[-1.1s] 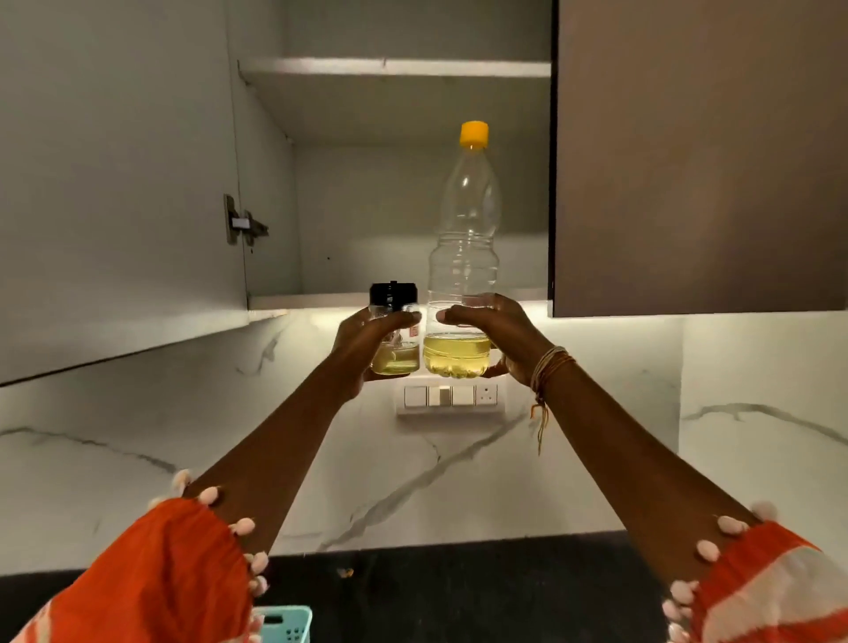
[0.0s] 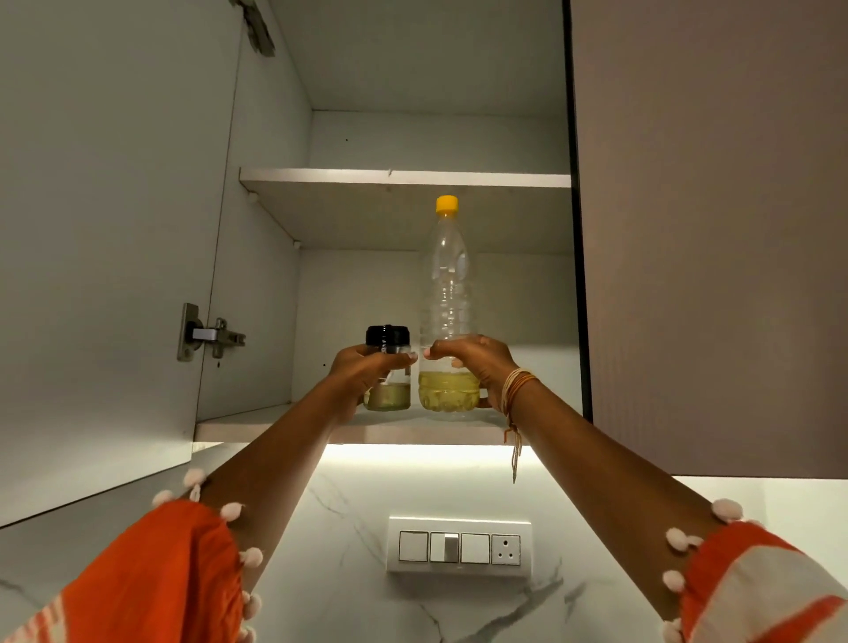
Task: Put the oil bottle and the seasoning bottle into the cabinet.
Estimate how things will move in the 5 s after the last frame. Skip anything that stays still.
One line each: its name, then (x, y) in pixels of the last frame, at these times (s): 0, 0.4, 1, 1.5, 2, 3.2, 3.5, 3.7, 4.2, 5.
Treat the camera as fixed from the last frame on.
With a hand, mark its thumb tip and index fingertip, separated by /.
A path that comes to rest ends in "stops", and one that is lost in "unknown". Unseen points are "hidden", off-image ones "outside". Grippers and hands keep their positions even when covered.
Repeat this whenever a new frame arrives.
brown cabinet door with white inner face: (106, 239) (106, 239) (106, 239) (106, 239) (106, 239) (106, 239) hidden hidden hidden (337, 40)
left hand: (421, 356)/(403, 354) (421, 367)/(404, 362) (400, 353)/(371, 345) (380, 395)/(354, 368) (379, 427)/(340, 347) unknown
right hand: (426, 351)/(442, 346) (426, 360)/(440, 357) (421, 353)/(453, 357) (435, 418)/(472, 383) (476, 484)/(516, 392) unknown

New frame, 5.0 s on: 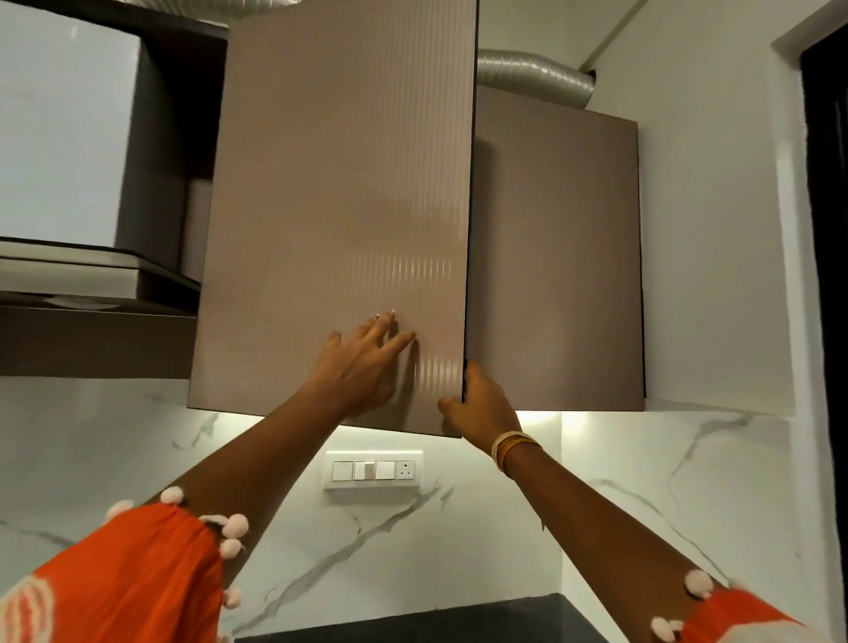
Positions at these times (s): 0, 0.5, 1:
brown cabinet door with white inner face: (342, 212) (344, 243) (334, 258)
left hand: (395, 379)/(409, 322) (401, 390)/(414, 343) (406, 385)/(412, 342)
right hand: (437, 399)/(447, 374) (450, 389)/(459, 370) (430, 388)/(436, 363)

